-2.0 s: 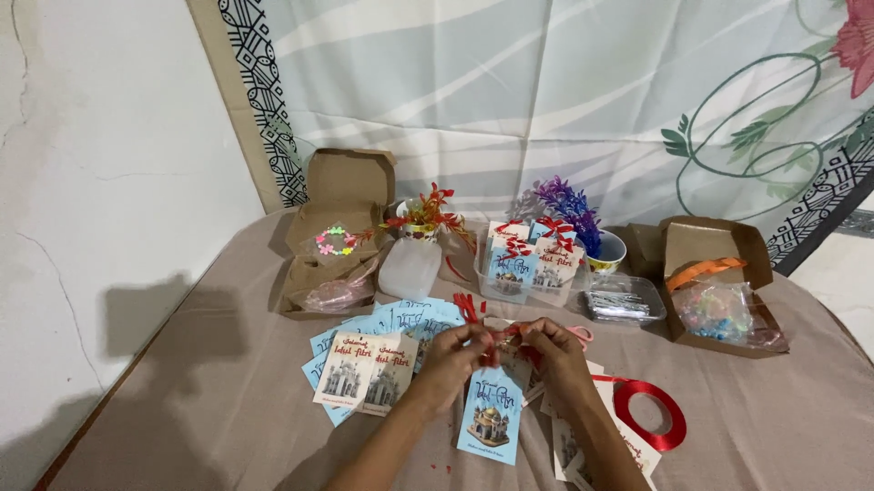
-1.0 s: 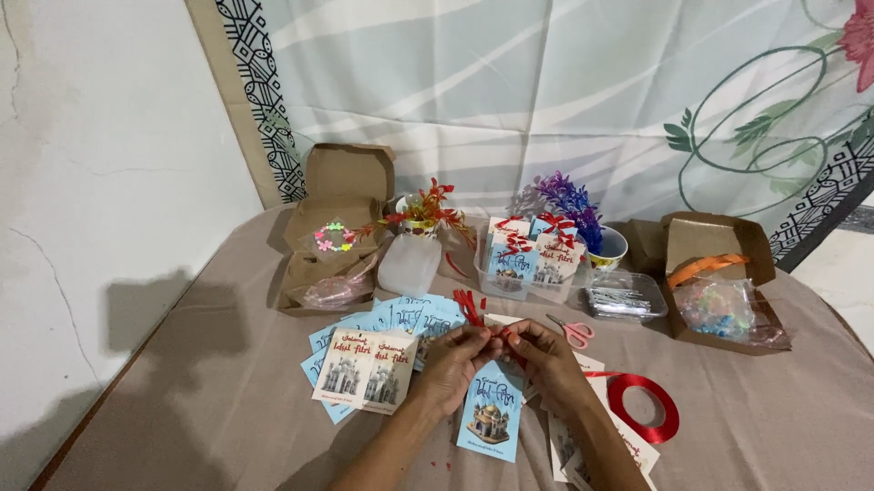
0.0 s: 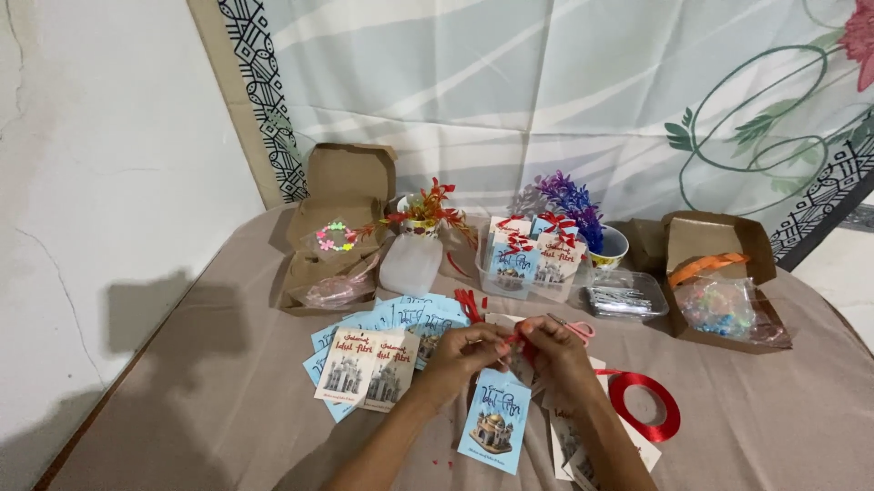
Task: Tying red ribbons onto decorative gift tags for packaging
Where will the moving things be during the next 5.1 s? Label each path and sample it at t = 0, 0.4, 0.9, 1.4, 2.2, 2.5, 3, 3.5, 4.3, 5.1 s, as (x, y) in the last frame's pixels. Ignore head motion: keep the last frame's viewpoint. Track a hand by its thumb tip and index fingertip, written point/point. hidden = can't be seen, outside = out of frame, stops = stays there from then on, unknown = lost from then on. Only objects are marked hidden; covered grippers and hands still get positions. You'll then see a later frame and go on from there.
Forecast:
short red ribbon piece: (516, 345) (496, 340) stops
left hand: (505, 350)/(508, 353) (493, 339)/(496, 332) (492, 344)/(493, 331) (493, 345)/(495, 333) (490, 345)/(494, 335) (489, 344)/(496, 335) (490, 348)/(495, 338) (498, 354)/(501, 340) (492, 346)/(493, 336) (499, 348)/(500, 338)
right hand: (530, 328)/(524, 330) (507, 339)/(499, 337) (504, 344)/(503, 326) (504, 342)/(499, 334) (502, 345)/(498, 342) stops

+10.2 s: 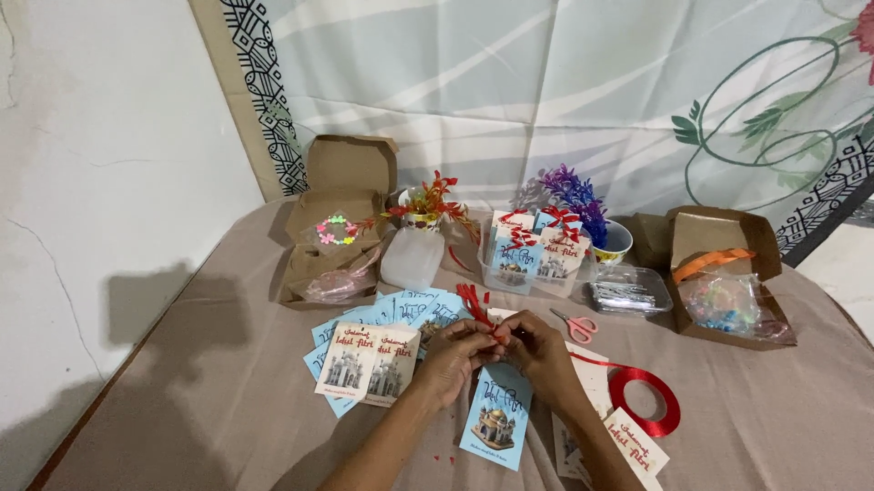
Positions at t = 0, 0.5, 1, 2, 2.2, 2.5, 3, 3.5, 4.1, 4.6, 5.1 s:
short red ribbon piece: (494, 334) (495, 337) (497, 336) (493, 337) (494, 337) (496, 336) (500, 340) (511, 350) stops
left hand: (492, 340)/(490, 332) (489, 347)/(496, 336) (493, 342)/(494, 333) (489, 340)/(489, 331) (492, 344)/(493, 334) (497, 345)/(498, 336) (496, 347)/(499, 335) (498, 349)/(503, 339) stops
right hand: (500, 341)/(497, 337) (501, 345)/(493, 336) (500, 342)/(498, 334) (498, 344)/(496, 336) (499, 346)/(497, 330) (501, 345)/(500, 336) (507, 347)/(503, 339) (513, 338)/(513, 325) (510, 333)/(517, 324) (511, 337)/(510, 328) (511, 343)/(504, 342)

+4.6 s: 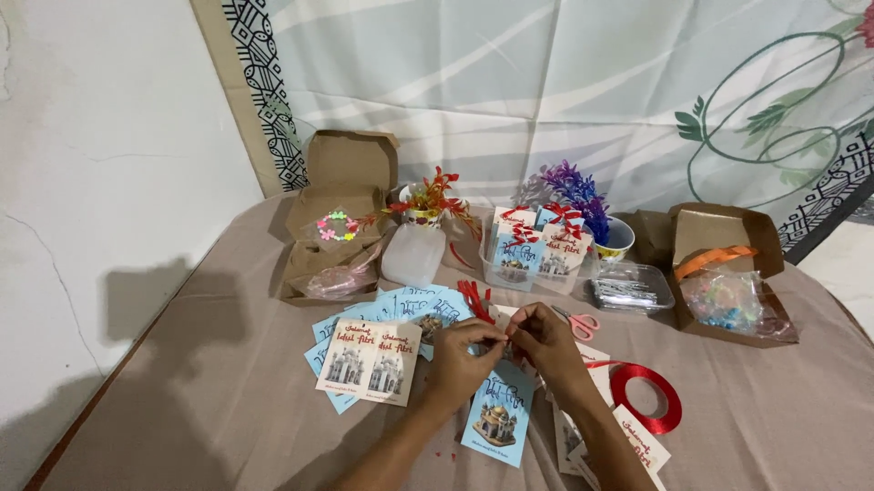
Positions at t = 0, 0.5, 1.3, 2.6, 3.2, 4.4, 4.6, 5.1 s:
right hand: (513, 333)/(512, 324) (512, 340)/(506, 339) (511, 347)/(510, 343) (518, 341)/(508, 330) (516, 350)/(509, 342) (524, 331)/(516, 330) stops

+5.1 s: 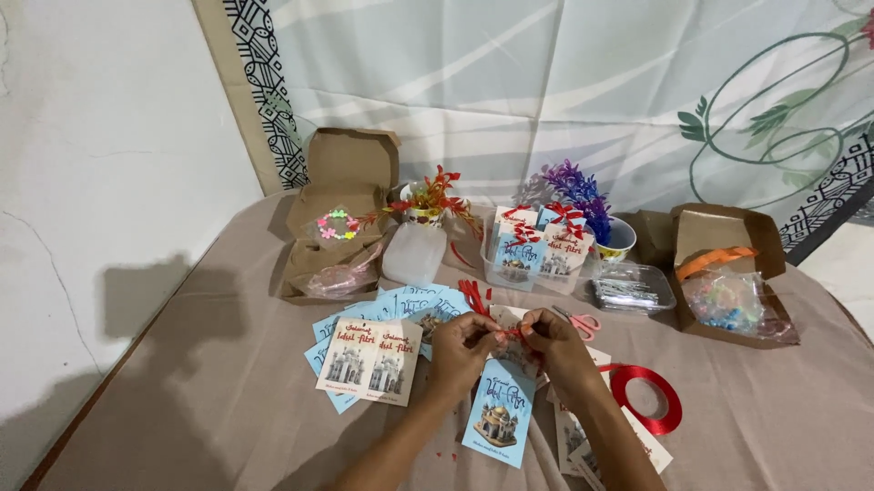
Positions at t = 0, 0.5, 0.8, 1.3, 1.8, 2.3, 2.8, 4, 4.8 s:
left hand: (503, 340)/(498, 335) (508, 348)/(506, 340) (508, 348)/(506, 340) (501, 346)/(501, 319) (494, 332)/(495, 316) (497, 333)/(492, 314) (489, 331)/(492, 310) (496, 341)/(500, 331) (498, 336)/(496, 316)
right hand: (525, 332)/(522, 329) (529, 339)/(524, 328) (524, 334)/(524, 327) (522, 328)/(519, 324) (513, 334)/(510, 322) (508, 334)/(505, 328) (505, 338)/(502, 327) (498, 338)/(499, 327) (505, 341)/(504, 335)

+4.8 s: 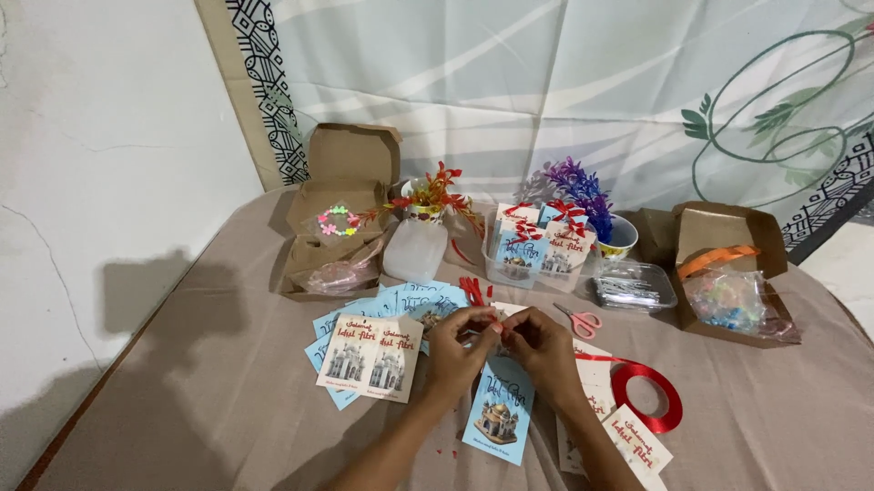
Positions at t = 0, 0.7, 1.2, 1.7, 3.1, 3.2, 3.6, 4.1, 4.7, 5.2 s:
right hand: (505, 338)/(504, 332) (501, 331)/(501, 327) (502, 336)/(501, 330) (495, 343)/(495, 325) (507, 338)/(506, 326) (501, 337)/(505, 326) (502, 340)/(501, 325) (505, 334)/(502, 317) (506, 329)/(504, 327) (518, 325)/(513, 330)

